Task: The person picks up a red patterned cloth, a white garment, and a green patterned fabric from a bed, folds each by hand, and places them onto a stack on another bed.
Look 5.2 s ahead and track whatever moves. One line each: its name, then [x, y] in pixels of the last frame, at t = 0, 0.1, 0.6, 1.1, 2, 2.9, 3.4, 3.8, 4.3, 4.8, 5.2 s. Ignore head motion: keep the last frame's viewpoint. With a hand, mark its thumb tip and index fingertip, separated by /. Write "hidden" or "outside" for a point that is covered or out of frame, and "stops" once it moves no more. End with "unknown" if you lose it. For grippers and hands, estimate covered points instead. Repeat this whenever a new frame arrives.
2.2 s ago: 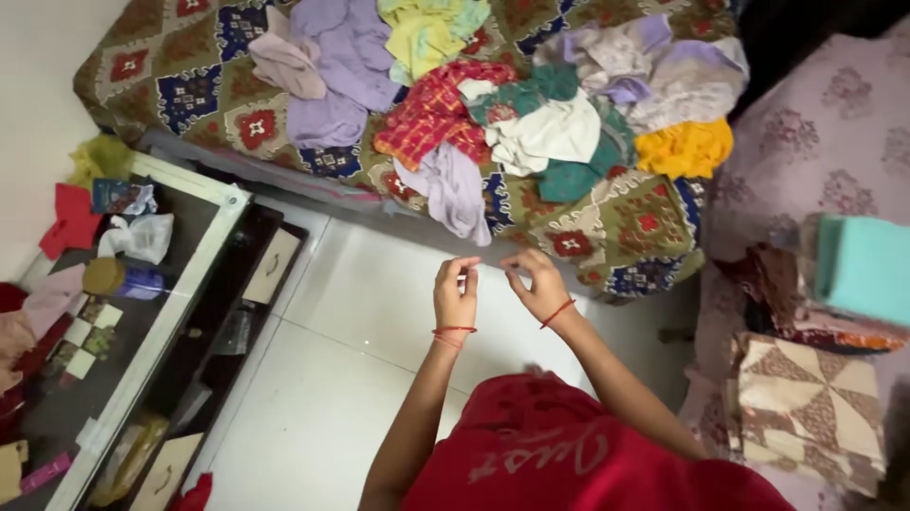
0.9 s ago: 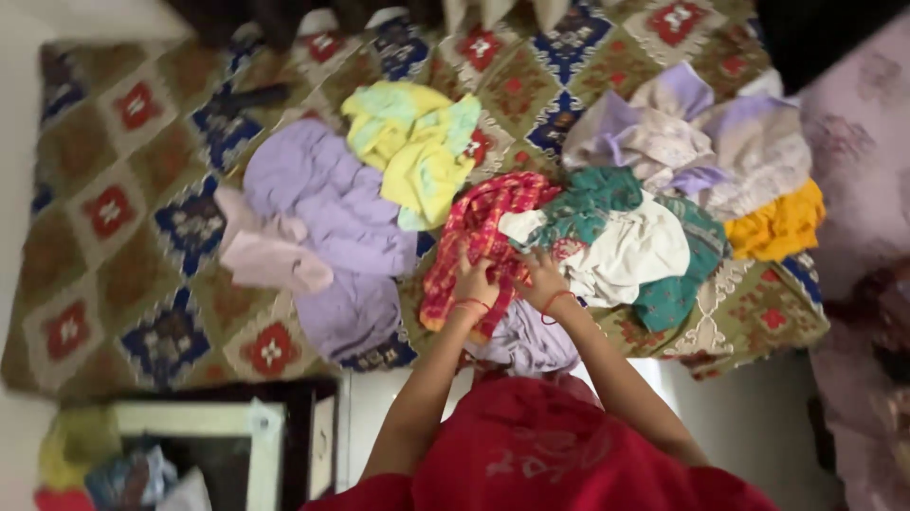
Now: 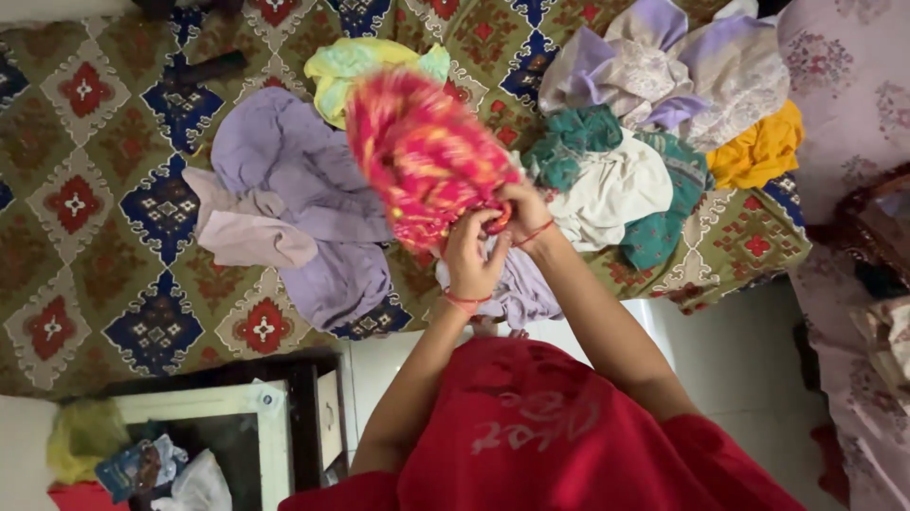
red patterned cloth: [427, 159] [463, 134] [678, 272] [726, 398] outside outside outside outside outside outside outside
left hand: [505, 236]/[490, 217] [510, 249]/[487, 223] [601, 283]/[587, 233] [636, 267]/[647, 261] outside outside [829, 505]/outside [847, 370]/[838, 366] outside outside outside
right hand: [512, 207]/[501, 193] [519, 194]/[512, 150] [683, 268]/[665, 233] [763, 504]/[759, 486] outside outside outside outside outside outside outside

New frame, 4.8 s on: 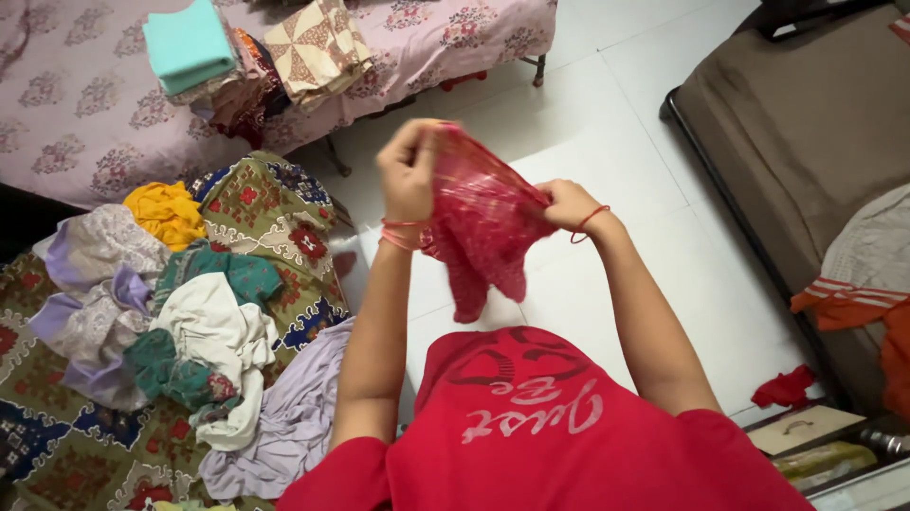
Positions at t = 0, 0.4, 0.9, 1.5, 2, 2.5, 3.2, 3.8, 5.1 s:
red patterned cloth: [481, 213] [489, 248] [473, 238] [446, 235] [477, 243] [492, 254] [518, 255] [514, 242] [531, 246]
left hand: [433, 126]/[448, 128] [486, 197]/[472, 162] [460, 186]/[465, 193] [348, 177]/[364, 186] [450, 202]/[452, 182] [492, 205]/[482, 179] [443, 237]/[449, 233] [453, 213]/[450, 218] [478, 253]/[480, 243]
right hand: [529, 210]/[525, 208] [513, 213]/[507, 207] [521, 229]/[516, 222] [558, 192]/[554, 196] [523, 195]/[532, 167] [496, 195]/[498, 197] [575, 206]/[572, 214] [596, 178]/[611, 158] [569, 170]/[567, 189]

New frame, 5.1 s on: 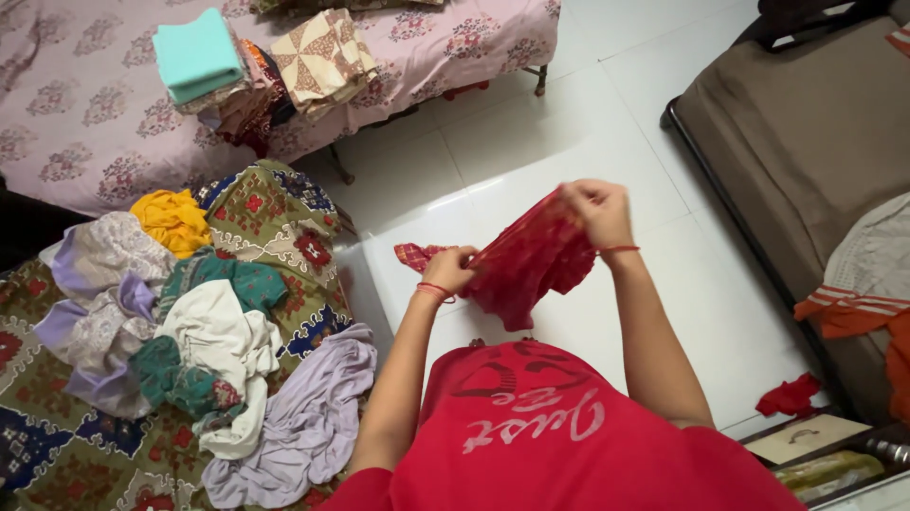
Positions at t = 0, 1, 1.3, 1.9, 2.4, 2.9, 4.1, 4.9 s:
red patterned cloth: [529, 261] [503, 276] [508, 259] [508, 281] [511, 256] [526, 237] [506, 281] [519, 274]
left hand: [477, 268]/[479, 258] [498, 257]/[491, 244] [464, 231]/[463, 239] [498, 255]/[491, 241] [459, 228]/[452, 226] [405, 209]/[418, 229] [498, 227]/[495, 213] [520, 238]/[518, 232]
right hand: [564, 187]/[563, 205] [511, 242]/[509, 243] [541, 207]/[538, 209] [515, 231]/[513, 235] [579, 171]/[572, 181] [628, 158]/[616, 170] [511, 216]/[498, 204] [540, 194]/[533, 192]

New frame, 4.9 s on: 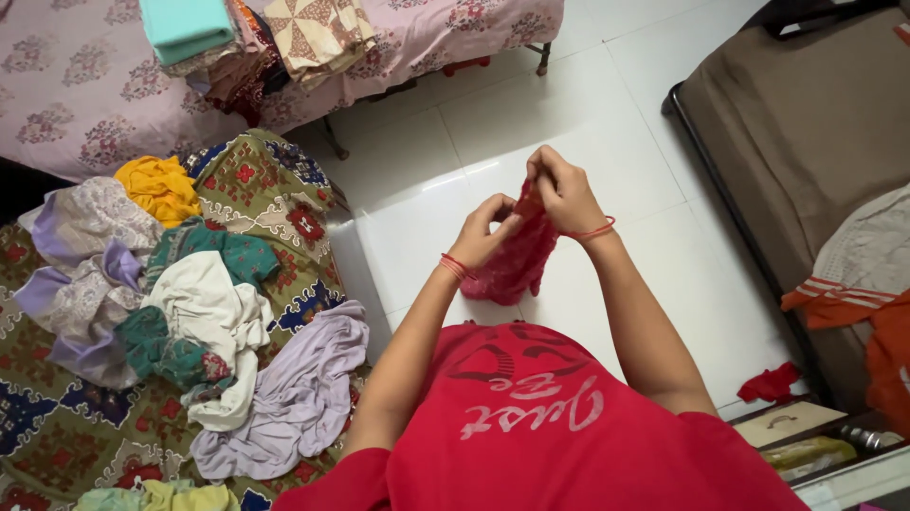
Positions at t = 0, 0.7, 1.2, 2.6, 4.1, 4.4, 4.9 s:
red patterned cloth: [518, 255] [529, 248] [534, 255] [543, 227] [546, 231] [546, 233] [553, 241]
left hand: [519, 219]/[517, 212] [493, 205]/[493, 198] [522, 250]/[519, 240] [462, 251]/[450, 251] [465, 266]/[474, 252] [474, 272]/[487, 265] [489, 260]/[506, 255]
right hand: [542, 173]/[535, 171] [544, 187]/[548, 175] [553, 187]/[535, 175] [631, 140]/[637, 140] [577, 169]/[584, 166] [583, 168]/[587, 166] [584, 175]/[589, 171]

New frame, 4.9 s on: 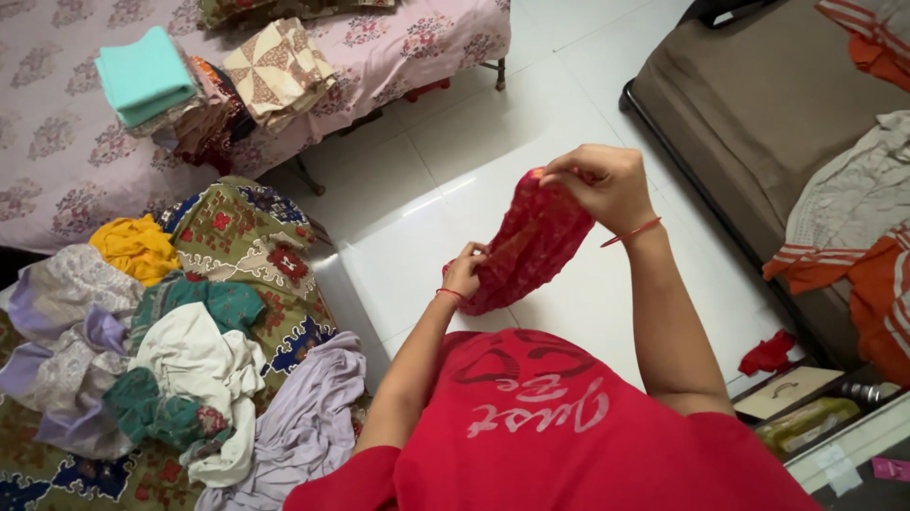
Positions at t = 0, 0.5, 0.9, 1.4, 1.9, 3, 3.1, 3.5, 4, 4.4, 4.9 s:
red patterned cloth: [532, 244] [540, 246] [520, 247] [494, 239] [494, 232] [516, 237] [520, 237] [524, 235] [518, 231] [540, 232] [563, 235]
left hand: [475, 271]/[491, 264] [480, 284]/[497, 267] [422, 250]/[415, 240] [368, 231]/[362, 230] [396, 213]/[396, 214] [459, 248]/[451, 237] [456, 268]/[449, 252] [418, 290]/[404, 260] [353, 261]/[358, 255] [344, 253]/[339, 248] [326, 250]/[328, 244]
right hand: [547, 176]/[551, 172] [558, 176]/[562, 175] [595, 175]/[598, 167] [608, 187]/[604, 170] [631, 165]/[626, 147] [586, 140]/[583, 139] [607, 134]/[601, 133] [633, 145]/[628, 143] [645, 159]/[640, 157] [657, 162]/[653, 160] [648, 167]/[647, 163]

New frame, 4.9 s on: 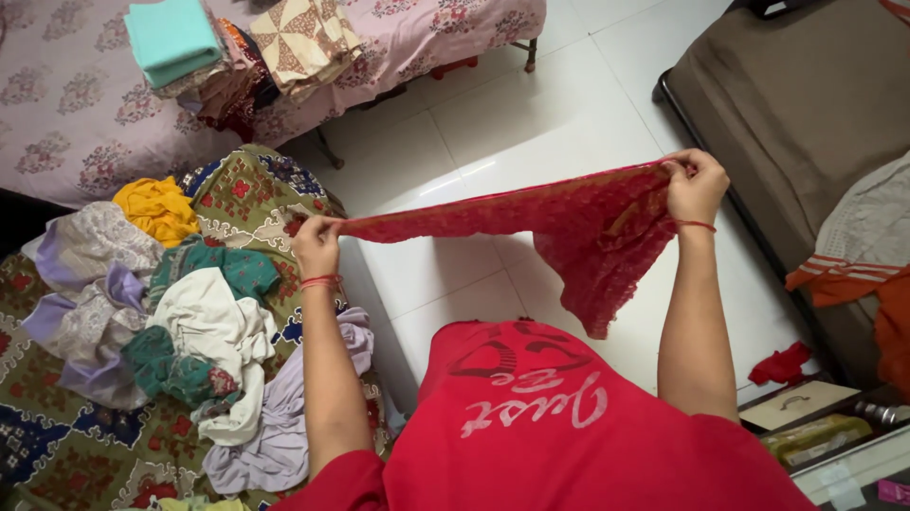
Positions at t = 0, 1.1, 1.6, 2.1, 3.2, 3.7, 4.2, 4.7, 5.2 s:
red patterned cloth: [576, 227] [485, 232] [443, 259] [506, 246] [545, 250] [547, 226] [530, 222] [555, 223] [528, 228]
left hand: [337, 227]/[340, 220] [394, 198]/[398, 200] [499, 200]/[497, 197] [487, 214]/[497, 188] [508, 253]/[522, 252] [440, 249]/[438, 256] [399, 231]/[398, 227] [407, 243]/[401, 240] [387, 234]/[384, 220]
right hand: [669, 164]/[668, 159] [574, 182]/[574, 174] [511, 197]/[506, 187] [527, 184]/[519, 182] [560, 168]/[567, 169] [649, 161]/[643, 144] [680, 141]/[678, 145] [699, 153]/[692, 154] [692, 146]/[684, 149]

